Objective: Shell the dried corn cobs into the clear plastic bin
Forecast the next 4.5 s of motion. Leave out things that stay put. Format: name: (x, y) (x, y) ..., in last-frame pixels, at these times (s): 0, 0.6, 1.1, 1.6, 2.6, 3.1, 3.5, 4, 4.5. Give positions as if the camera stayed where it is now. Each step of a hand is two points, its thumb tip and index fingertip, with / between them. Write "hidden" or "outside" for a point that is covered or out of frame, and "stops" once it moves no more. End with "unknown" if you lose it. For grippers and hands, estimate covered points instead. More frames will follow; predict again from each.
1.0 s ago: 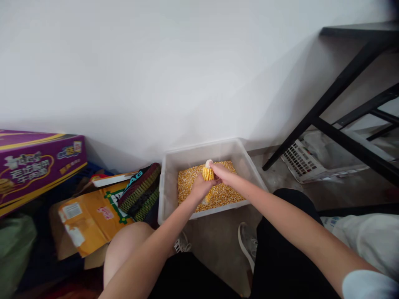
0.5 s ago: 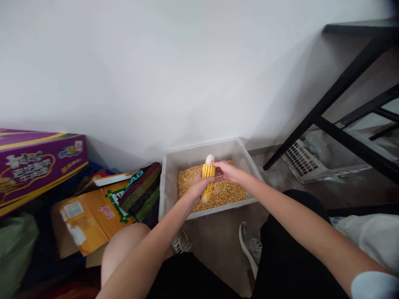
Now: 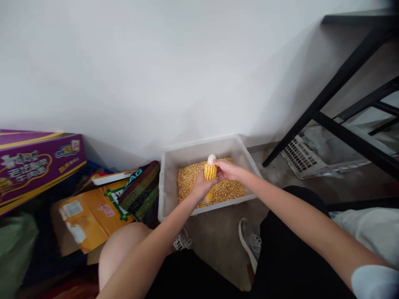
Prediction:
partly shelled yellow corn cob: (210, 175) (201, 178) (201, 162) (190, 161) (187, 158) (187, 157) (191, 160) (189, 158) (189, 164)
left hand: (219, 181)/(216, 172) (202, 175)/(206, 169) (200, 154)/(199, 155) unknown
right hand: (212, 161)/(208, 167) (216, 171)/(213, 167) (206, 160)/(201, 170) (194, 158)/(190, 167) (200, 152)/(196, 160) (192, 159)/(191, 164) (195, 165)/(194, 171) (194, 158)/(194, 166) (191, 169)/(194, 177)

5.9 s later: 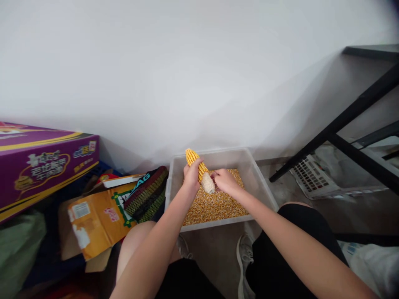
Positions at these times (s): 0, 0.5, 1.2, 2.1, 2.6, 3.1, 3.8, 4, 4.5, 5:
partly shelled yellow corn cob: (199, 170) (202, 170) (205, 175) (207, 176) (202, 175) (200, 172) (198, 170) (200, 171) stops
left hand: (203, 160)/(199, 161) (206, 158)/(205, 161) (208, 163)/(209, 166) (210, 166)/(206, 168) (206, 164)/(202, 165) (204, 162)/(199, 163) (203, 162)/(199, 162) (204, 163)/(202, 163) stops
right hand: (210, 175)/(208, 177) (204, 169)/(201, 178) (208, 176)/(203, 181) (212, 178)/(204, 186) (206, 175)/(201, 181) unknown

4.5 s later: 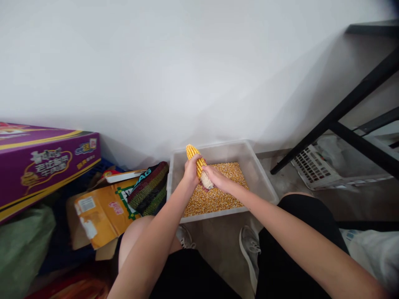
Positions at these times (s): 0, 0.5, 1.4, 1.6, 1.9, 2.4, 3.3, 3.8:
left hand: (202, 157)/(202, 157) (201, 156)/(200, 158) (199, 155)/(194, 155) (201, 154)/(199, 154) (202, 153)/(202, 156) (203, 154)/(202, 157) (211, 158)/(205, 157) (212, 158)/(206, 157)
right hand: (203, 167)/(200, 174) (204, 169)/(203, 176) (205, 161)/(204, 168) (201, 161)/(198, 171) (199, 162)/(197, 172) (200, 165)/(198, 171) (209, 171)/(208, 172) (209, 171)/(210, 169)

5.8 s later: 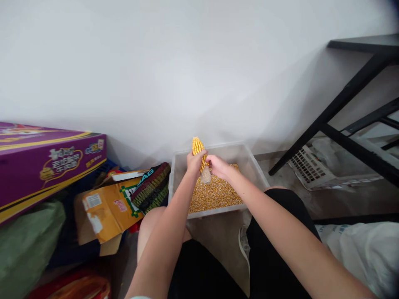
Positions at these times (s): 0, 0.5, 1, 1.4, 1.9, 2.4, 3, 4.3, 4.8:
right hand: (205, 162)/(204, 160) (204, 163)/(202, 164) (205, 167)/(206, 170) (208, 163)/(209, 166) (200, 161)/(199, 172) (200, 164)/(195, 169) (206, 155)/(198, 167) stops

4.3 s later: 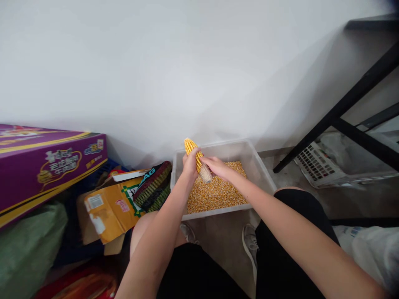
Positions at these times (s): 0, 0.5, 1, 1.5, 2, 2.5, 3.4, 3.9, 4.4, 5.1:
partly shelled yellow corn cob: (197, 159) (197, 159) (197, 159) (202, 159) (204, 159) (207, 159) (203, 157) (201, 159) (200, 162) (199, 161)
left hand: (200, 148)/(199, 151) (201, 149)/(200, 151) (204, 150)/(200, 151) (209, 153)/(204, 152) (212, 154)/(207, 153) (214, 152)/(210, 153) (210, 148)/(208, 149) (208, 149)/(205, 150) (205, 152)/(203, 154) (203, 151)/(203, 153)
right hand: (199, 158)/(201, 166) (201, 160)/(201, 165) (203, 160)/(202, 164) (207, 163)/(206, 163) (207, 159)/(206, 160) (208, 158)/(205, 156) (206, 161)/(205, 160) (208, 162)/(208, 162) (206, 165)/(206, 167) (202, 160)/(201, 166)

